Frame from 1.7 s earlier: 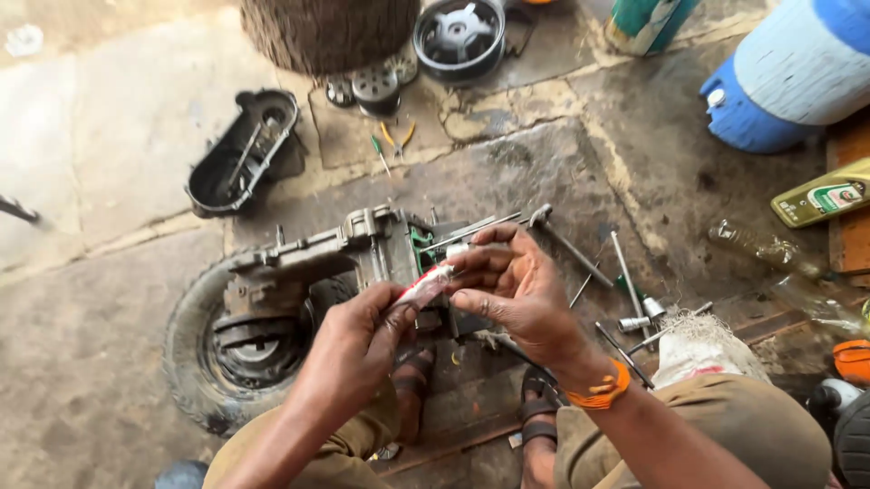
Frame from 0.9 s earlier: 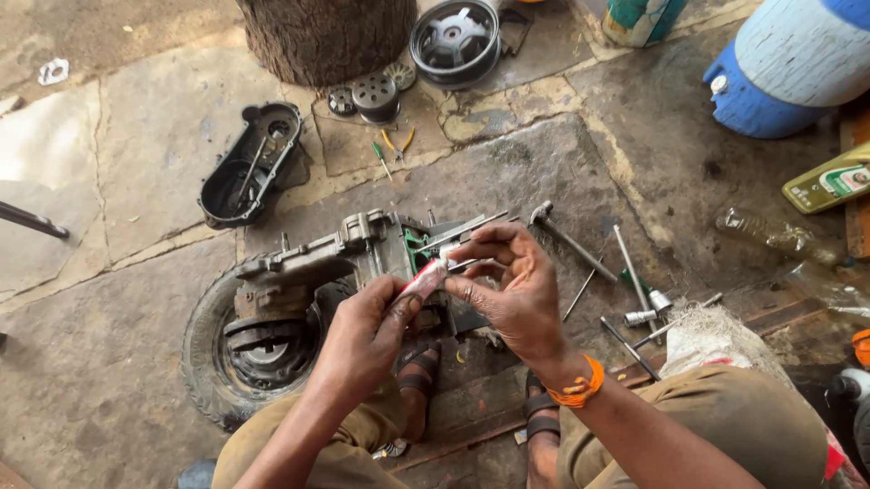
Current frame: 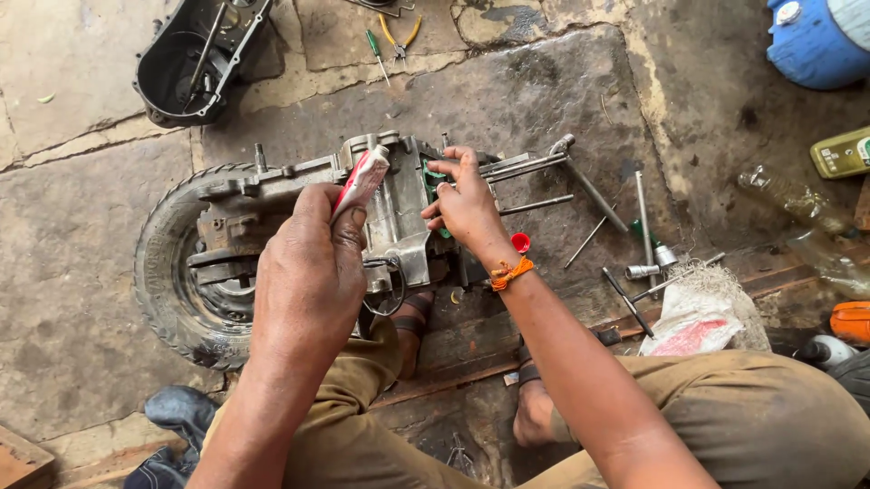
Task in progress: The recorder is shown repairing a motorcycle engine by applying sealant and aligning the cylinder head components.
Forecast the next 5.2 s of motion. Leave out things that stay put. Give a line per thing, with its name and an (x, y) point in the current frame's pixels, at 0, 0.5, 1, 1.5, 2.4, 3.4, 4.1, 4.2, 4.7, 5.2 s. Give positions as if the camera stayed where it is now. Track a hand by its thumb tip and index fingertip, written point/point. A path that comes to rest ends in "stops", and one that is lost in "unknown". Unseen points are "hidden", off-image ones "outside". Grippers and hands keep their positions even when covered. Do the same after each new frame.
red and white sealant tube: (360, 183) (361, 183) (365, 186) (375, 192) stops
left hand: (355, 208)/(341, 202) (354, 209)/(343, 203) (356, 214)/(344, 209) (366, 219)/(350, 215) (367, 231)/(351, 214) (356, 242)/(343, 219) (355, 245)/(343, 220) (353, 247)/(341, 221) (360, 236)/(339, 224) (362, 237)/(339, 226)
right hand: (443, 184)/(448, 155) (445, 202)/(448, 174) (446, 210)/(452, 173) (454, 214)/(463, 164) (451, 209)/(449, 154) (453, 180)/(438, 134) (424, 184)/(432, 147) (432, 178)/(438, 142) (455, 169)/(441, 143) (456, 176)/(445, 152)

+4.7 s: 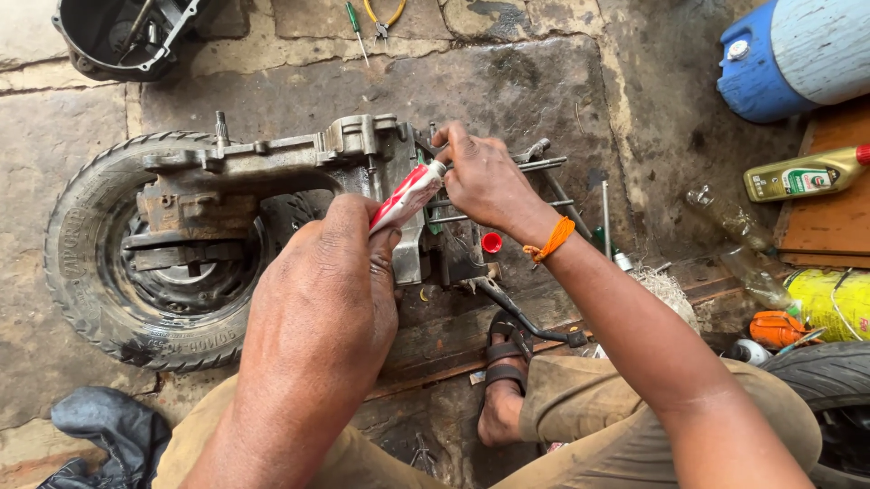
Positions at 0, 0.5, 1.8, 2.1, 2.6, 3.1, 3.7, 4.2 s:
red and white sealant tube: (406, 198) (410, 200) (414, 208) stops
left hand: (391, 242)/(368, 229) (392, 244)/(367, 231) (392, 252)/(367, 243) (390, 255)/(367, 246) (389, 262)/(370, 252) (388, 268)/(371, 251) stops
right hand: (454, 170)/(442, 142) (455, 178)/(446, 152) (450, 173)/(444, 133) (431, 181)/(442, 136) (437, 191)/(443, 135) (447, 155)/(450, 112) (440, 161)/(451, 120) (439, 161)/(445, 123)

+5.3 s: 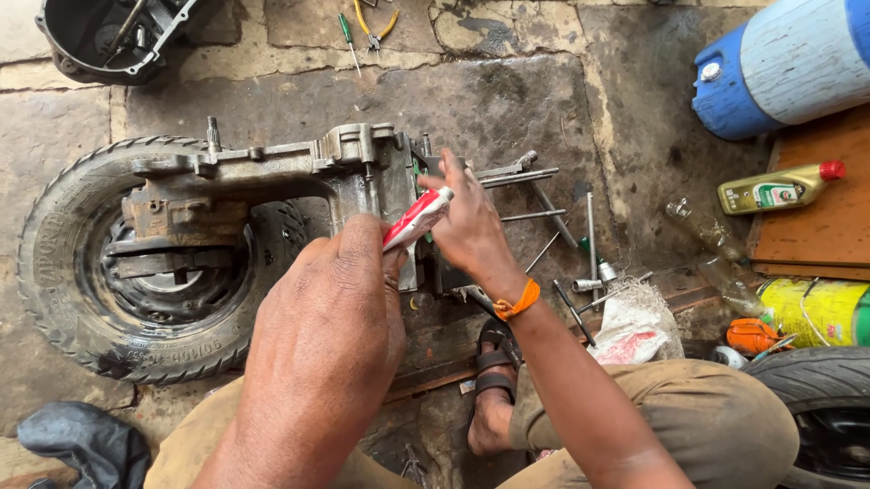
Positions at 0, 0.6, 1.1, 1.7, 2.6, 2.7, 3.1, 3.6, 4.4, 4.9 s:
red and white sealant tube: (416, 220) (421, 222) (423, 219) (424, 218) (432, 199) (438, 192) (507, 166) (443, 204) (387, 300) (391, 288)
left hand: (387, 270)/(371, 251) (395, 273)/(374, 253) (406, 257)/(383, 249) (414, 256)/(390, 243) (419, 230)/(397, 229) (422, 220)/(402, 216) (489, 193)/(472, 197) (438, 235)/(424, 236) (396, 327)/(363, 310) (402, 315)/(373, 302)
right hand: (426, 202)/(445, 147) (428, 253)/(449, 198) (434, 248)/(452, 191) (442, 275)/(453, 218) (437, 277)/(452, 247) (454, 270)/(465, 247) (589, 172)/(574, 141) (528, 136)/(523, 121) (449, 224)/(440, 212) (465, 215)/(429, 239)

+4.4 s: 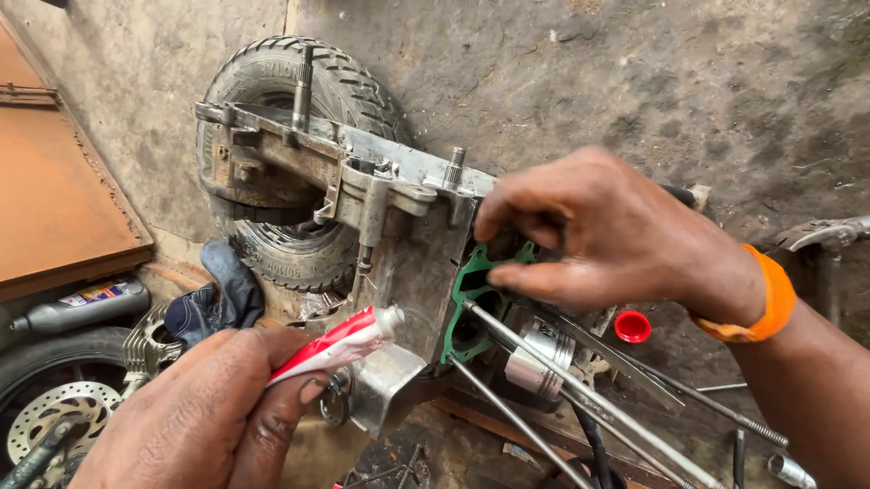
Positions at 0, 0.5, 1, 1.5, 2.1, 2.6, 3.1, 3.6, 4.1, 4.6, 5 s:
left hand: (304, 389)/(294, 345) (316, 383)/(309, 344) (306, 386)/(306, 342) (310, 390)/(302, 348) (315, 389)/(304, 355) (311, 389)/(297, 358) (303, 395)/(291, 360) (298, 396)/(285, 365) (300, 391)/(284, 358) (301, 397)/(284, 368) (304, 393)/(289, 368)
right hand: (506, 273)/(501, 250) (532, 277)/(473, 274) (527, 274)/(480, 274) (521, 289)/(481, 287) (515, 280)/(479, 288) (525, 274)/(484, 279) (516, 284)/(481, 277) (509, 300)/(487, 283) (491, 289)/(505, 271) (485, 291)/(531, 261) (546, 215)/(566, 200)

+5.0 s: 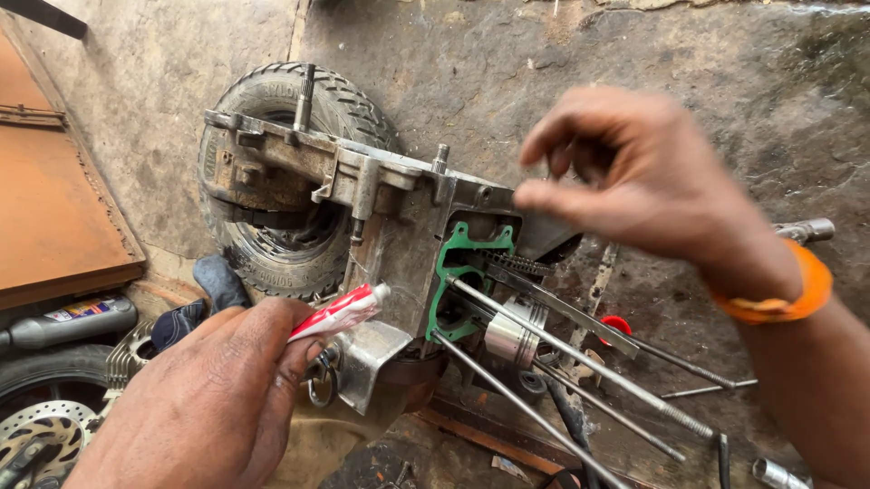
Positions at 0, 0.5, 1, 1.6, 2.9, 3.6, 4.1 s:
red and white sealant tube: (336, 314) (385, 300) (406, 300) (400, 288) (365, 281) (359, 286) (353, 290)
left hand: (300, 365)/(287, 343) (350, 343)/(348, 307) (361, 345)/(363, 307) (357, 345)/(357, 306) (326, 330)/(308, 316) (324, 335)/(303, 320) (314, 339)/(299, 313)
right hand: (524, 197)/(542, 184) (513, 248)/(472, 224) (524, 263)/(490, 229) (533, 280)/(480, 225) (534, 227)/(486, 198) (527, 248)/(489, 220) (555, 240)/(532, 208)

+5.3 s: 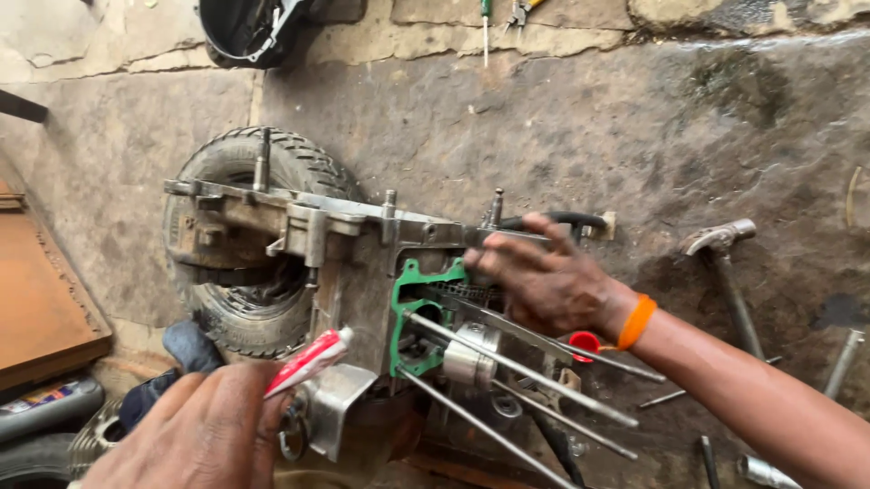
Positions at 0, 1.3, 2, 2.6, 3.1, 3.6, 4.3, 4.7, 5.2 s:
red and white sealant tube: (309, 361) outside outside outside outside outside (155, 457) hidden hidden
left hand: (268, 417)/(260, 379) outside outside outside outside outside (123, 469)/outside (136, 398)/(147, 442) (154, 394)/(159, 446)
right hand: (505, 286)/(477, 258) outside outside outside outside (549, 267)/(567, 226) (521, 227)/(520, 201) (519, 238)/(544, 207) (517, 243)/(565, 210)

